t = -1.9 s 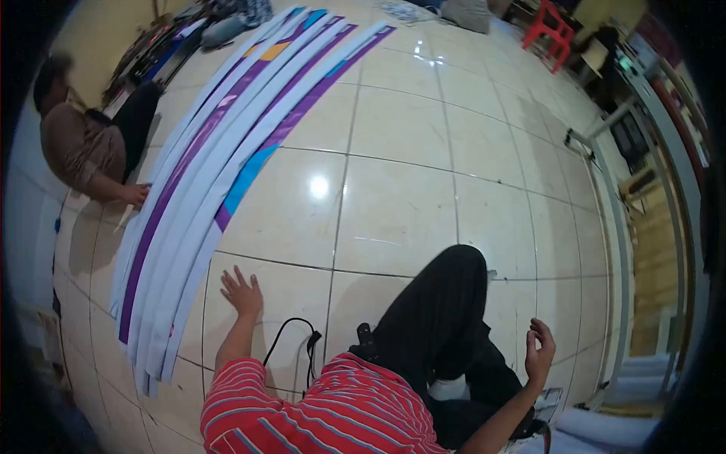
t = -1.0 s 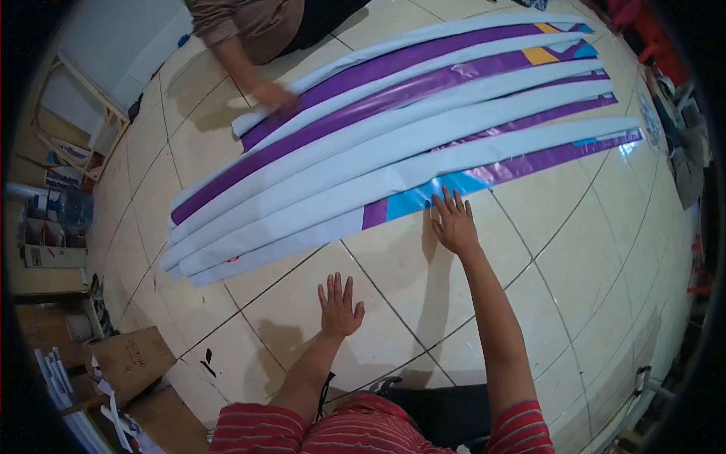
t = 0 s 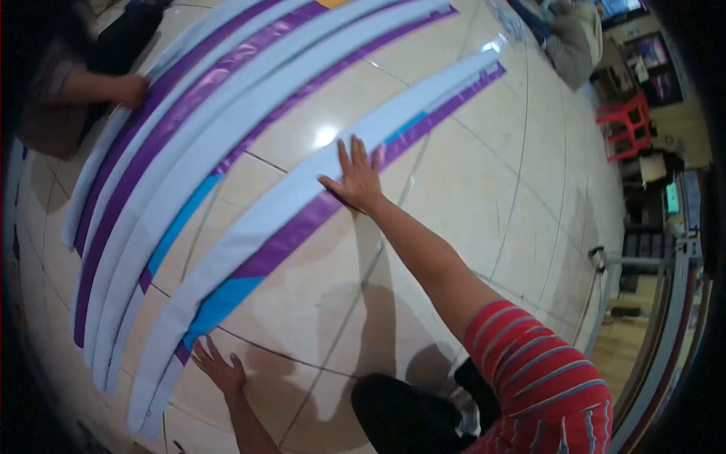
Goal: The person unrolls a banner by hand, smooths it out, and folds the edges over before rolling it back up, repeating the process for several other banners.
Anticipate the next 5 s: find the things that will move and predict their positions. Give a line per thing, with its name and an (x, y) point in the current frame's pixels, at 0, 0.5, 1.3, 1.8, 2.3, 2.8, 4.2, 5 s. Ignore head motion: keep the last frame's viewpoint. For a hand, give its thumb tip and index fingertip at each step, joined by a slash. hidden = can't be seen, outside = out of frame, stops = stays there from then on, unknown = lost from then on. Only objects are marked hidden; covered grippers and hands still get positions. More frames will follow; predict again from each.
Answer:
purple and white printed banner: (284, 219) (389, 297) (414, 341) (415, 358) (409, 353) (405, 343) (350, 308) (377, 270)
left hand: (234, 356)/(211, 341) (308, 384)/(285, 398) (349, 431)/(328, 438) (344, 445)/(332, 453) (342, 450)/outside (410, 381)/(387, 387) (375, 339)/(350, 343) (373, 332)/(347, 337)
right hand: (321, 180)/(344, 140) (494, 225)/(505, 204) (473, 310)/(458, 308) (439, 344)/(424, 334) (432, 337)/(421, 341) (405, 340)/(388, 342) (375, 264)/(357, 242) (457, 251)/(463, 224)

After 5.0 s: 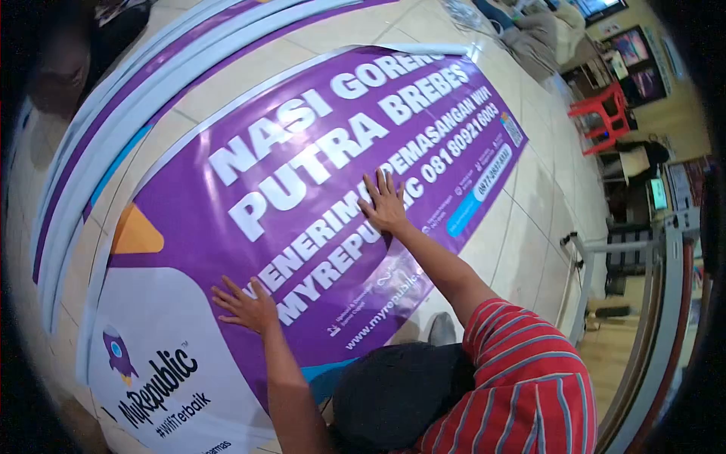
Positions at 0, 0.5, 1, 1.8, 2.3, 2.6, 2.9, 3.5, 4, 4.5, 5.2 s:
purple and white printed banner: (275, 227) (261, 269) (275, 270) (217, 303) (241, 315) (240, 325) (234, 332) (250, 332) (255, 333) (284, 306) (298, 250)
left hand: (250, 281)/(221, 279) (289, 350)/(249, 336) (289, 369)/(252, 352) outside/(243, 439) outside outside outside outside outside/(215, 451) (234, 430)/(225, 420) (222, 435)/(211, 424)
right hand: (352, 203)/(360, 175) (398, 197)/(418, 177) (389, 227)/(398, 209) (284, 287)/(273, 265) (298, 430)/(275, 431) (307, 423)/(289, 423) (299, 419)/(285, 412) (278, 437)/(268, 436) (271, 439)/(260, 437) (249, 429)/(233, 413) (391, 300)/(387, 293)

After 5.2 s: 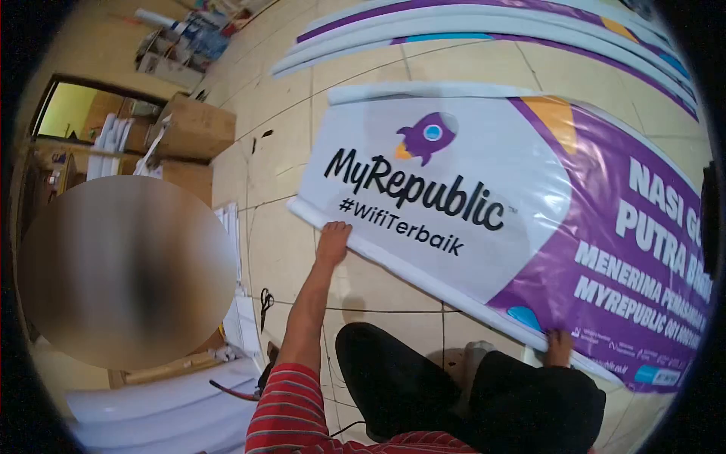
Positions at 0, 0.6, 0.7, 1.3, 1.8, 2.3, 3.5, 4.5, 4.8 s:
purple and white printed banner: (567, 233) (528, 187) (518, 176) (645, 268) (648, 284) (642, 277) (584, 200) (609, 193) (613, 190)
left hand: (342, 242)/(349, 229) (431, 260)/(445, 240) (450, 266)/(457, 259) (441, 245)/(437, 230) (530, 325)/(538, 318) (583, 360)/(597, 351) (482, 251)/(488, 234) (442, 193)/(458, 172) (453, 162)/(466, 144)
right hand: (548, 339)/(552, 333) (533, 314)/(531, 303) (518, 307)/(516, 290) (639, 394)/(644, 389) unknown

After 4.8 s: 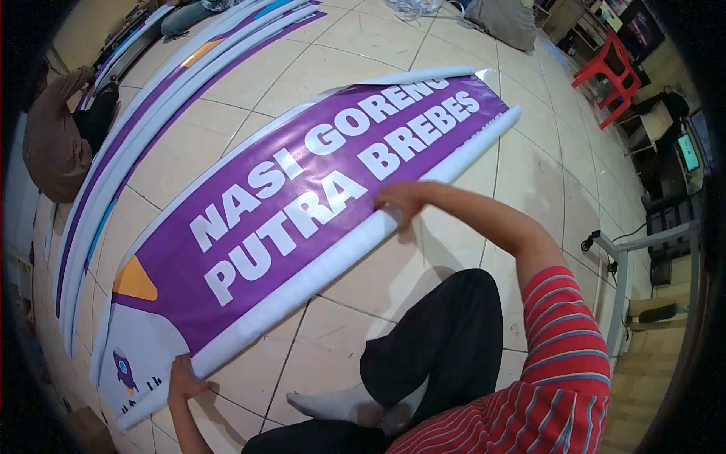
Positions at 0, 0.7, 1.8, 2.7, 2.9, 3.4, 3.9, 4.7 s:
purple and white printed banner: (284, 233) (223, 217) (204, 226) (232, 222) (233, 234) (277, 179) (281, 145) (192, 208)
left hand: (197, 377)/(187, 355) (160, 335)/(156, 313) (137, 321)/(130, 292) (150, 263)/(136, 237) (183, 296)/(173, 250) (172, 304)/(169, 281) (154, 324)/(144, 300) (140, 280)/(134, 262)
right hand: (400, 219)/(380, 210) (369, 185)/(351, 179) (401, 170)/(378, 151) (426, 156)/(414, 142) (435, 147)/(419, 134) (377, 167)/(358, 154) (413, 47)/(415, 22) (304, 155)/(288, 147)

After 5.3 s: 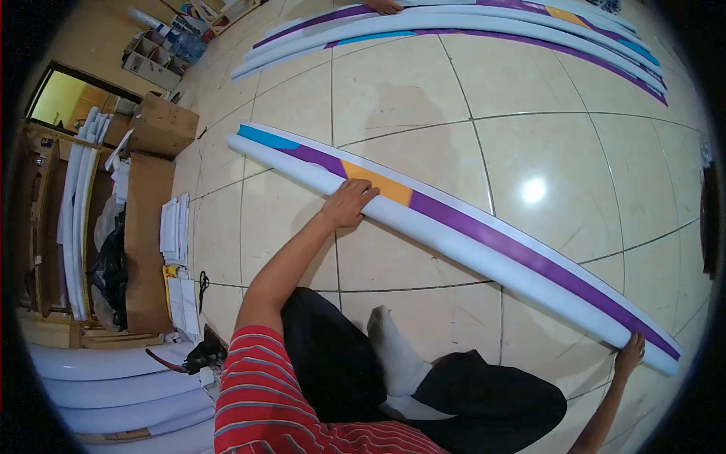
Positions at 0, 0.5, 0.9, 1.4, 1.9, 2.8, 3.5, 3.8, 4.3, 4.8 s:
purple and white printed banner: (476, 242) (505, 269) (497, 251) (539, 172) (588, 172) (675, 208) (671, 288) (678, 248) (680, 147) (677, 92)
left hand: (362, 213)/(377, 191) (385, 220)/(391, 188) (310, 240)/(308, 214) (412, 232)/(403, 209) (495, 245)/(500, 208) (606, 317)/(603, 306) (534, 254)/(542, 239) (557, 155)/(556, 138) (576, 114)/(572, 96) (577, 114)/(569, 97)
right hand: (626, 348)/(637, 331) (626, 338)/(642, 342) (626, 248)/(645, 257) (553, 235)/(573, 212) (543, 293)/(567, 270) (611, 311)/(626, 313) (546, 448)/(562, 451) (549, 435)/(551, 441) (654, 270)/(647, 272) (678, 124)/(679, 129)

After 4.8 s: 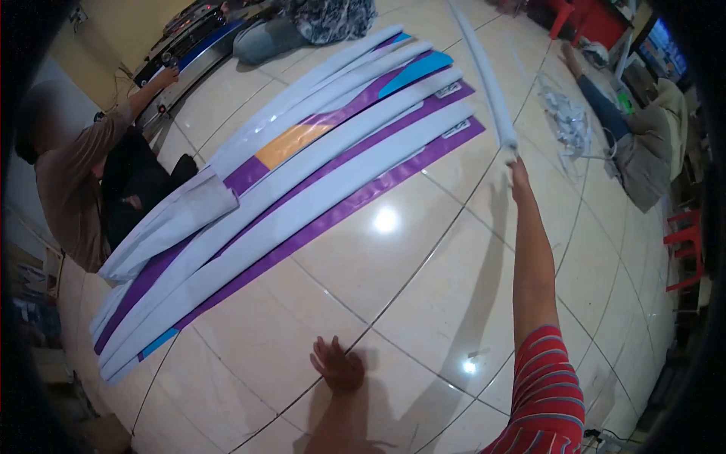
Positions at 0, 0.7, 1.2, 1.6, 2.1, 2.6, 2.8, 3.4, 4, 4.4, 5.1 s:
purple and white printed banner: (482, 68) (463, 28) (463, 28) (463, 28) (463, 28) (463, 28) (463, 28) hidden hidden hidden hidden
purple and white printed banner: (284, 227) (282, 273) (288, 389) (329, 414) outside (386, 436) (384, 439) (390, 420) outside outside outside
left hand: (353, 352)/(335, 336) (351, 356)/(332, 339) (361, 377)/(343, 368) outside outside outside outside outside outside outside outside
right hand: (507, 162)/(509, 156) (378, 230)/(364, 203) (418, 378)/(413, 358) (541, 379)/(546, 364) outside/(417, 446) outside outside outside (476, 422)/(478, 411) outside outside

